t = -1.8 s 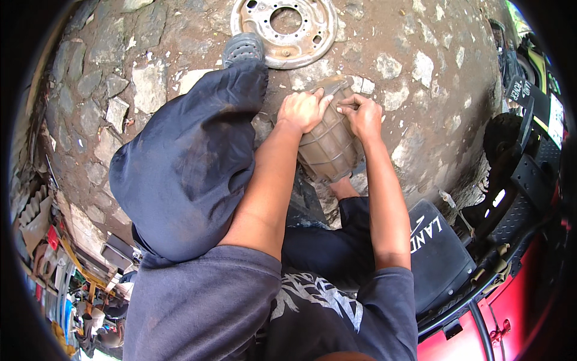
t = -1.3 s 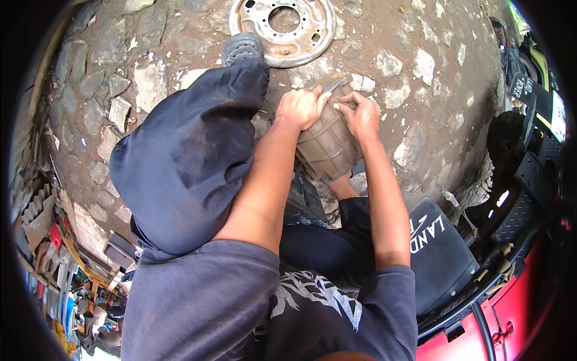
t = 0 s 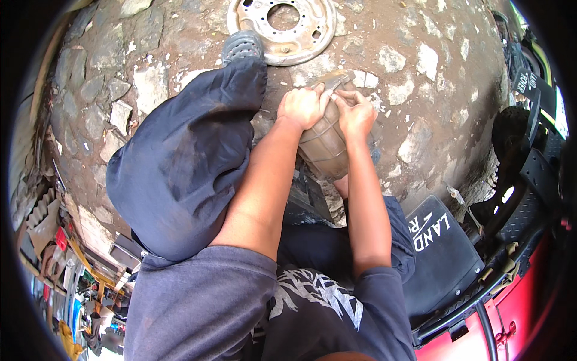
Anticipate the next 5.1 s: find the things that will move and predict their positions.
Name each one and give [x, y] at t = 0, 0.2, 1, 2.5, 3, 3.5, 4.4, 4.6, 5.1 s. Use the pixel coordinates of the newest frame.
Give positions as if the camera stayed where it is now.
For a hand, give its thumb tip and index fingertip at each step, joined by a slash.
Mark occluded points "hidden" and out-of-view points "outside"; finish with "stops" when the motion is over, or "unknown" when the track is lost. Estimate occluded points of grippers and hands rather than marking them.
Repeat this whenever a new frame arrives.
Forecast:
small brown sandpaper piece: [342, 94] [342, 90] [343, 90] [345, 90] [345, 90] [352, 95] [354, 96] [345, 87] [350, 89]
right hand: [335, 92]/[341, 90] [335, 90]/[342, 88] [335, 91]/[341, 87] [340, 95]/[344, 92] [340, 94]/[345, 90] [348, 98]/[351, 93] [351, 97]/[354, 94] [347, 89]/[349, 86] [347, 94]/[350, 91]

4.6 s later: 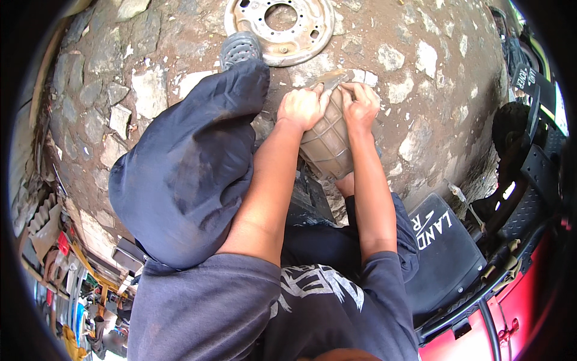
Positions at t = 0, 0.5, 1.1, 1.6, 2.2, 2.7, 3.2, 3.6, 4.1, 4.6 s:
ribbed brown metal gearbox housing: [329, 132] [329, 131] [328, 129] [336, 127] [338, 132] [343, 283] [338, 132] [331, 121] stops
small brown sandpaper piece: [345, 88] [350, 90] [347, 87] [387, 105] [395, 167] [392, 265] [319, 103] [328, 80] [326, 83] [328, 87]
left hand: [329, 93]/[321, 90] [328, 94]/[320, 91] [327, 91]/[319, 88] [328, 93]/[318, 91] [342, 86]/[329, 71] [394, 291]/[412, 253] [328, 111]/[327, 101] [327, 89]/[331, 84] [324, 87]/[325, 82] [325, 93]/[328, 90]
right hand: [347, 90]/[348, 87] [347, 95]/[350, 92] [345, 89]/[349, 85] [382, 98]/[388, 97] [396, 177]/[402, 169] [405, 262]/[410, 252] [376, 142]/[368, 133] [345, 122]/[358, 118] stops

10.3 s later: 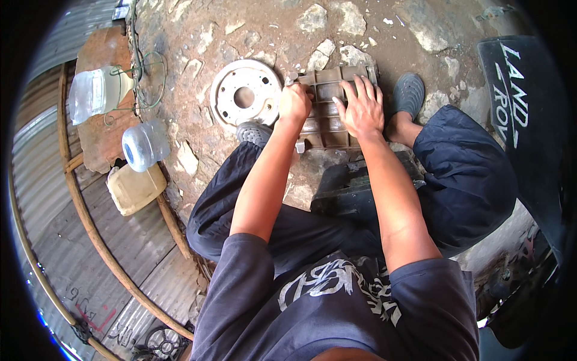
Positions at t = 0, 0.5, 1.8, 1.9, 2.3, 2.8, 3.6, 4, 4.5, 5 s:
small brown sandpaper piece: [308, 90] [307, 88] [309, 93] [309, 86] [310, 88] [325, 74] [327, 66] stops
left hand: [310, 95]/[310, 93] [309, 94]/[309, 91] [312, 97]/[311, 92] [312, 91]/[310, 88] [311, 93]/[310, 91] [330, 76]/[328, 72] [332, 70]/[328, 69] stops

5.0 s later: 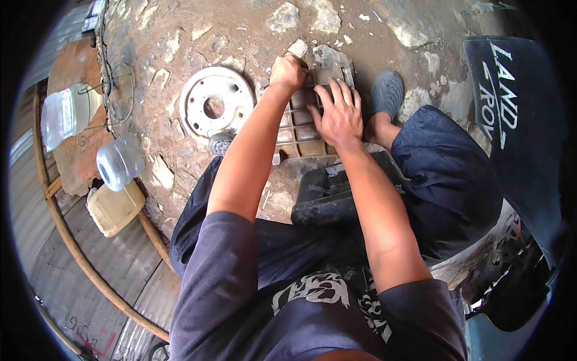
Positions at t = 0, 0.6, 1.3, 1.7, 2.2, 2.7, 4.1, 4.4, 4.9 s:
ribbed brown metal gearbox housing: [307, 114] [308, 113] [313, 119] [307, 117] [310, 146] stops
small brown sandpaper piece: [303, 65] [304, 66] [310, 81] [219, 89] [169, 71] [193, 12] [273, 88] [319, 81] [317, 52]
left hand: [304, 72]/[302, 70] [310, 71]/[298, 70] [309, 85]/[306, 81] [241, 93]/[237, 78] [153, 93]/[157, 44] [192, 38]/[144, 8] [261, 106]/[231, 45] [285, 98]/[261, 50] [303, 57]/[288, 32]
right hand: [312, 107]/[319, 87] [315, 106]/[321, 86] [317, 103]/[324, 84] [310, 96]/[323, 77] [187, 120]/[201, 51] [220, 33]/[266, 30] [284, 137]/[255, 19] [321, 79]/[298, 44] [346, 57]/[329, 32]

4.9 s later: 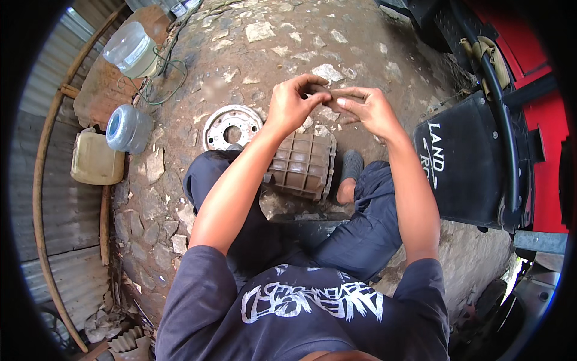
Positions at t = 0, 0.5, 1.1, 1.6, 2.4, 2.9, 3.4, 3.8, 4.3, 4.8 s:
small brown sandpaper piece: [328, 97] [330, 133] hidden hidden hidden hidden hidden hidden hidden hidden
left hand: [323, 96]/[320, 86] [301, 151]/[294, 141] [303, 157]/[298, 146] [302, 158]/[297, 147] [302, 159]/[297, 147] stops
right hand: [339, 100]/[335, 92] [330, 135]/[327, 129] [302, 144]/[322, 129] [308, 147]/[322, 135] [303, 149]/[320, 136] [312, 148]/[322, 137] [312, 153]/[323, 135] [308, 162]/[321, 137] [307, 166]/[317, 137] [303, 164]/[314, 134]

